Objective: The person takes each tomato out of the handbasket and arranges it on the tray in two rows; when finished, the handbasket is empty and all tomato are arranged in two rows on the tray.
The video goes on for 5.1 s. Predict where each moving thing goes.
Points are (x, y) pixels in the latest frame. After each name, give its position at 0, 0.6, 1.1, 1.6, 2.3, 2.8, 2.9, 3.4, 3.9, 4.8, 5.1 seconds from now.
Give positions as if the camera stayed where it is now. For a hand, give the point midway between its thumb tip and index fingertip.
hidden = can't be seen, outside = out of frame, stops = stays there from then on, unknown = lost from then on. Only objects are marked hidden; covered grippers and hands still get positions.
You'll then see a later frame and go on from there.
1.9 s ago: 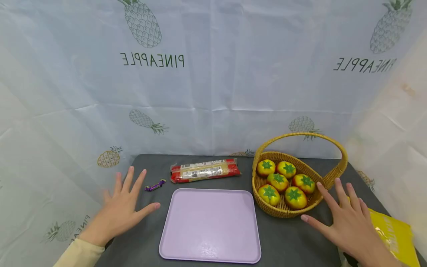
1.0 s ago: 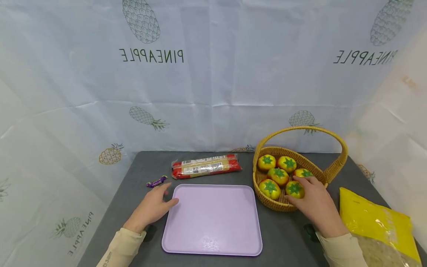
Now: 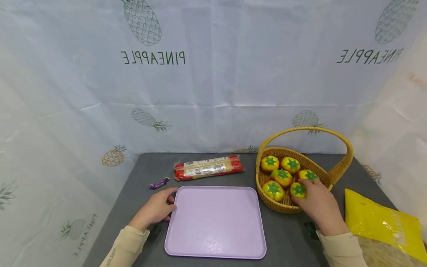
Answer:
yellow-red tomato: (299, 191) (299, 191) (300, 190) (266, 179) (206, 190) (194, 196) (194, 196) (191, 199) stops
right hand: (299, 191) (299, 192) (299, 189) (264, 179) (203, 191) (189, 197) (189, 198) (186, 201) (186, 201) (187, 199) (189, 198)

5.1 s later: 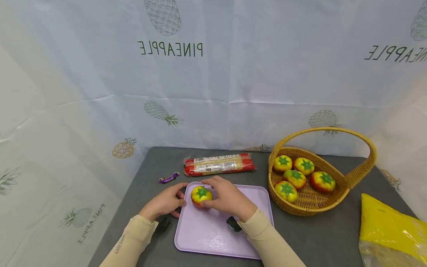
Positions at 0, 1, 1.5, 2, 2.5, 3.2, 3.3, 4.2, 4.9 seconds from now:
yellow-red tomato: (322, 182) (324, 180) (322, 179) (320, 179) (319, 182) (298, 179) (290, 180) (232, 194) (229, 199)
right hand: (201, 195) (317, 180) (318, 179) (319, 181) (319, 183) (297, 181) (288, 181) (229, 197) (225, 203)

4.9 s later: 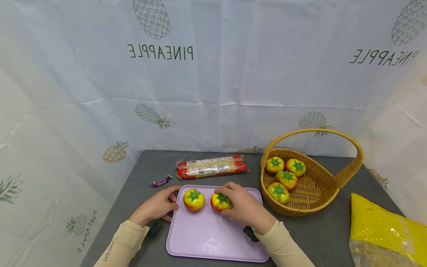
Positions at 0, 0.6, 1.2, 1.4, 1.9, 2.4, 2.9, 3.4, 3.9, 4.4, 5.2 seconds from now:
yellow-red tomato: (278, 194) (278, 194) (278, 194) (278, 194) (278, 194) (278, 194) (278, 194) (278, 192) (279, 192) (280, 186) (257, 189)
right hand: (218, 205) (218, 205) (218, 204) (218, 204) (220, 202) (259, 194) (282, 192) (278, 194) (277, 195) (280, 189) (258, 192)

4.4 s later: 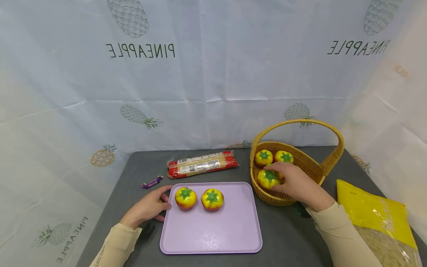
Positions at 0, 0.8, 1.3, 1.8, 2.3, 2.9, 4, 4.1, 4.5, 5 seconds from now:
yellow-red tomato: (269, 179) (246, 183) (239, 194) (238, 197) stops
right hand: (268, 181) (247, 186) (239, 198) (237, 200) (236, 202) (236, 202) (258, 183) (268, 175) (288, 161) (288, 160)

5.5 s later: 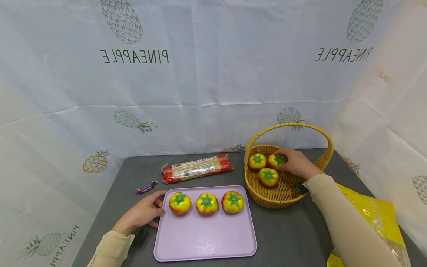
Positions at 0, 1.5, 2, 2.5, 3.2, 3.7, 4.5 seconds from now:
yellow-red tomato: (277, 162) (275, 165) (230, 190) (192, 218) (176, 232) stops
right hand: (277, 162) (274, 166) (229, 194) (190, 222) (172, 237) stops

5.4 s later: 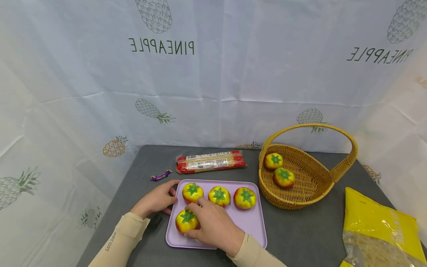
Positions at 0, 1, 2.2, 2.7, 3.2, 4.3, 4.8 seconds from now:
yellow-red tomato: (284, 177) (284, 177) (284, 176) (284, 177) (284, 176) (263, 178) (240, 194)
right hand: (184, 226) (202, 209) (288, 177) (286, 177) (285, 178) (263, 181) (237, 199)

